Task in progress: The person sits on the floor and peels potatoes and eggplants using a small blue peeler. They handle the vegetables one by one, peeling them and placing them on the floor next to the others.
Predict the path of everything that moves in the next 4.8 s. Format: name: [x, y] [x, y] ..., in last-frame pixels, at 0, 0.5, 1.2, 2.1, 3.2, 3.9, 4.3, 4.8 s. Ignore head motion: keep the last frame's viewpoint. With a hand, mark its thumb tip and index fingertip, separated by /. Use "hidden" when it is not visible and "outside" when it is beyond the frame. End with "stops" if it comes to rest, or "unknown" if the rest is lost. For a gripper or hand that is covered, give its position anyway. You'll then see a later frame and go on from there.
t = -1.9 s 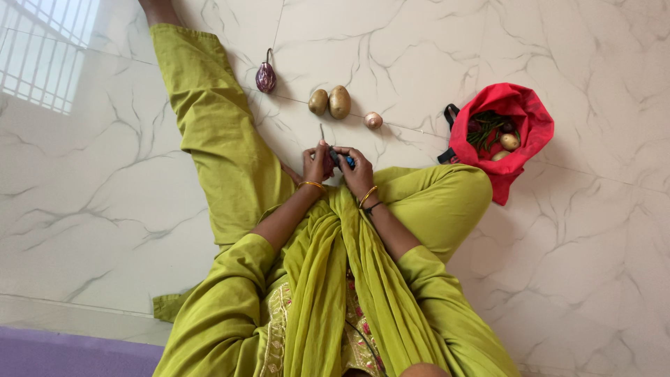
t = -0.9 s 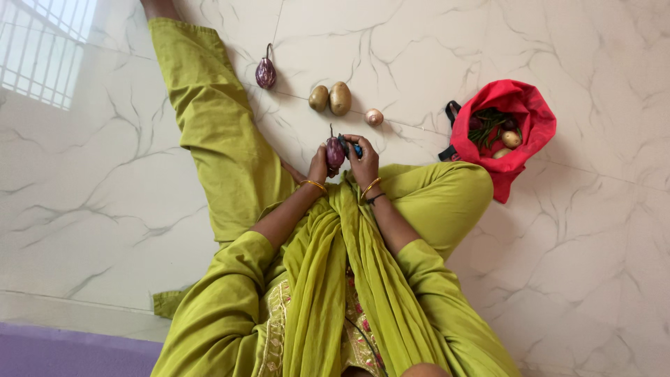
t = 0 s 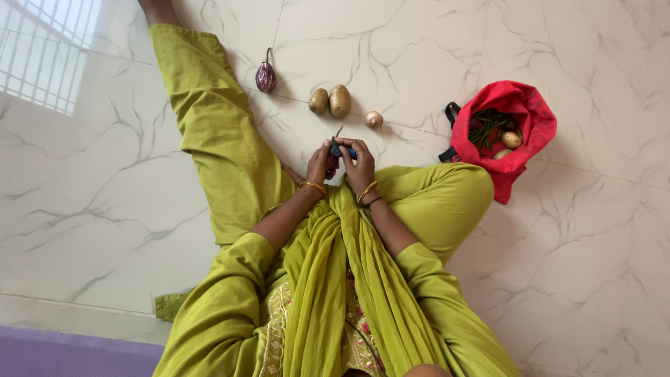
small blue peeler: [343, 151] [339, 156] [348, 149] [333, 158] [489, 129] [498, 151] [502, 161] [495, 126]
dark purple eggplant: [331, 160] [325, 154] [337, 165] [290, 91] [286, 98] [287, 99] [280, 104] [280, 104]
striped purple eggplant: [266, 78] [266, 78] [266, 78] [266, 78] [268, 84] [267, 89] [261, 92] [261, 92]
left hand: [323, 144]/[332, 155] [313, 141]/[326, 146] [327, 148]/[335, 161] [297, 96]/[274, 82] [292, 111]/[282, 92] [297, 107]/[283, 82] [336, 146]/[328, 119] [355, 163]/[357, 155]
right hand: [342, 149]/[340, 141] [339, 153]/[337, 145] [346, 147]/[344, 140] [337, 158]/[336, 148] [500, 127]/[513, 115] [497, 161]/[517, 146] [490, 170]/[520, 149] [486, 121]/[489, 110]

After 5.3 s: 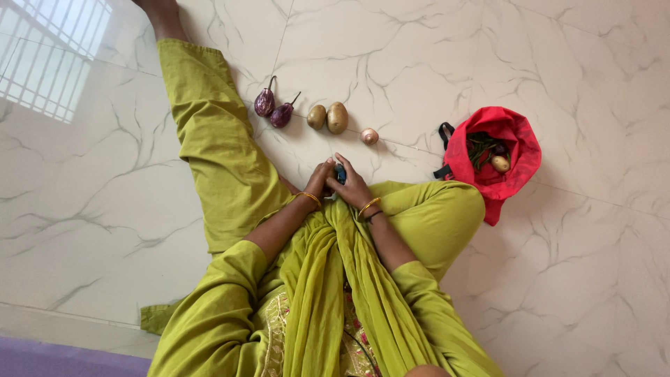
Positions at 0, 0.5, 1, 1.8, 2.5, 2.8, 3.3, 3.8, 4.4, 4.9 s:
small blue peeler: [339, 174] [318, 172] [330, 175] [318, 169] [339, 165] [318, 169] [318, 171] [332, 170] [349, 163] [326, 167]
light brown potato: [332, 168] [316, 174] [316, 169] [315, 167] [329, 178] [318, 175] [315, 171] [322, 173] [335, 168] [324, 176]
left hand: [327, 159]/[333, 170] [308, 157]/[329, 169] [304, 155]/[324, 167] [302, 153]/[321, 165] [322, 159]/[335, 175] [303, 155]/[327, 173] [307, 156]/[321, 162] [318, 157]/[318, 162] [334, 173]/[331, 156] [314, 155]/[328, 171]
right hand: [329, 180]/[336, 154] [322, 176]/[316, 162] [325, 176]/[323, 167] [325, 175]/[319, 164] [339, 165]/[335, 155] [328, 176]/[319, 164] [326, 178]/[318, 167] [333, 173]/[328, 160] [349, 165]/[343, 153] [336, 170]/[323, 157]

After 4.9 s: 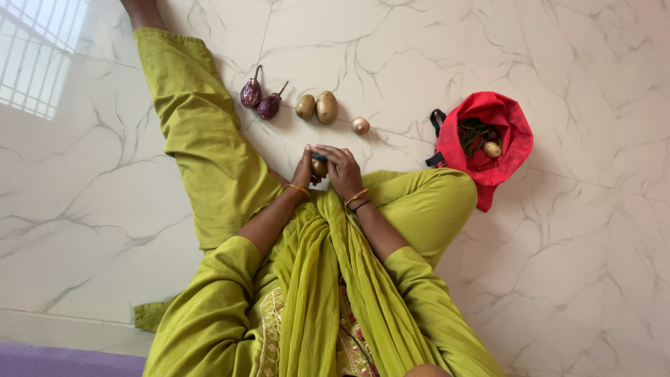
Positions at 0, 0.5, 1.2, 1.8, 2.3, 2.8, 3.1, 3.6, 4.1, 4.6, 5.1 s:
small blue peeler: [319, 157] [314, 161] [328, 156] [330, 158] [325, 158] [330, 158] [316, 169] [315, 166] [318, 166] [324, 165] [312, 170]
light brown potato: [318, 165] [316, 170] [323, 165] [321, 167] [319, 166] [321, 170] [308, 161] [312, 155] [313, 157] [310, 154] [304, 160]
left hand: [307, 144]/[322, 160] [300, 146]/[319, 161] [314, 151]/[323, 159] [318, 151]/[312, 156] [309, 152]/[321, 152] [311, 152]/[329, 166] [298, 148]/[316, 153] [306, 144]/[315, 150] [308, 147]/[313, 147] [304, 142]/[317, 148] [293, 148]/[312, 159]
right hand: [330, 160]/[315, 147] [326, 167]/[312, 149] [334, 160]/[322, 146] [337, 161]/[325, 147] [326, 153]/[322, 146] [328, 155]/[322, 146] [321, 169]/[316, 159] [318, 166]/[313, 155] [320, 164]/[316, 154] [323, 163]/[320, 153] [320, 169]/[311, 154]

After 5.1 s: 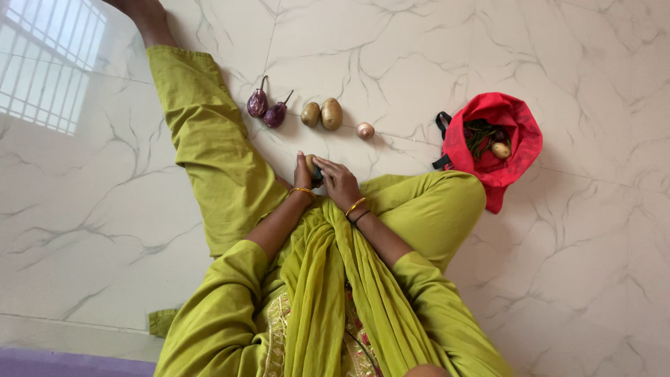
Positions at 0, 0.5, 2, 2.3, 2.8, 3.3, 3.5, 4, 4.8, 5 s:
small blue peeler: [317, 174] [317, 178] [339, 160] [323, 173] [329, 159] [330, 162] [324, 169] [322, 173] [342, 160] [367, 150]
light brown potato: [311, 164] [312, 174] [335, 175] [320, 169] [323, 161] [318, 161] [317, 158] [313, 150] [308, 136] [313, 139]
left hand: [299, 153]/[319, 163] [304, 158]/[320, 163] [325, 160]/[341, 171] [312, 157]/[330, 164] [311, 152]/[329, 157] [320, 147]/[317, 151] [313, 151]/[322, 150] [317, 154]/[327, 153] [312, 139]/[299, 124] [313, 142]/[306, 126]
right hand: [325, 173]/[316, 159] [326, 177]/[313, 164] [336, 153]/[333, 146] [329, 173]/[321, 163] [334, 161]/[328, 150] [334, 158]/[329, 149] [327, 165]/[319, 156] [326, 172]/[316, 160] [341, 156]/[336, 148] [367, 146]/[363, 135]

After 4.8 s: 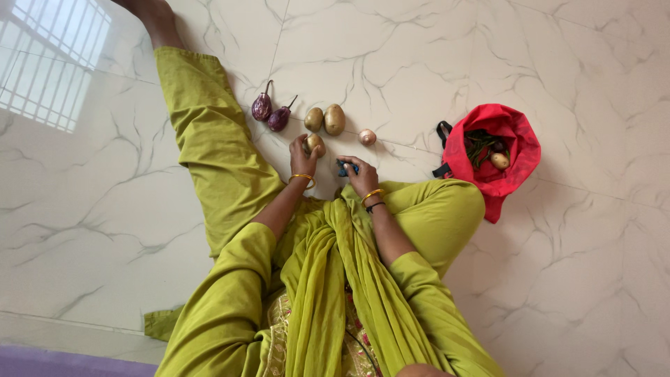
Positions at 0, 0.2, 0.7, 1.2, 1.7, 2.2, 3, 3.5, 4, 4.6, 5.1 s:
small blue peeler: [347, 169] [371, 159] hidden hidden hidden hidden [443, 146] [356, 157] [343, 171] [360, 166] [361, 163]
purple-red onion: hidden hidden hidden hidden hidden hidden [451, 133] [340, 170] [335, 169] [342, 167] [352, 176]
left hand: [318, 147]/[306, 133] [319, 151]/[313, 135] [316, 157]/[309, 131] [336, 171]/[338, 148] [381, 238]/[397, 218] [372, 220]/[373, 198] [357, 166]/[362, 161] [332, 151]/[338, 156] [323, 151]/[339, 163] [354, 161]/[346, 161] [356, 170]/[351, 180]
right hand: [346, 165]/[342, 156] [371, 155]/[367, 145] [478, 172]/[494, 169] [477, 176]/[494, 164] [466, 160]/[478, 137] [459, 161]/[482, 146] [441, 129]/[451, 122] [354, 158]/[357, 141] [343, 170]/[337, 158] [355, 163]/[354, 156] [357, 163]/[356, 154]

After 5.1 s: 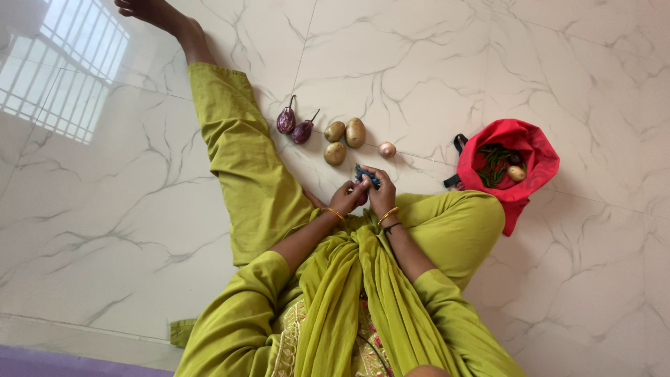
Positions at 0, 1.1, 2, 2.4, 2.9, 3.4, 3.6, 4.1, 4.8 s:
small blue peeler: [368, 176] [364, 178] [362, 178] [354, 182] [356, 184] [346, 190] [349, 185] [349, 190] [364, 180]
purple-red onion: [360, 188] [351, 184] [352, 190] [345, 191] [344, 190] [333, 181] [337, 180] [337, 182] [351, 187]
left hand: [364, 183]/[359, 192] [353, 174]/[354, 183] [343, 176]/[355, 191] [336, 170]/[346, 182] [338, 169]/[345, 184] [319, 169]/[329, 175] [327, 169]/[341, 174] [328, 174]/[338, 179] [344, 175]/[352, 184]
right hand: [364, 176]/[364, 167] [360, 179]/[359, 168] [360, 176]/[357, 167] [352, 181]/[349, 171] [353, 182]/[351, 173] [344, 191]/[340, 180] [346, 186]/[342, 176] [348, 192]/[344, 181] [361, 182]/[361, 172]

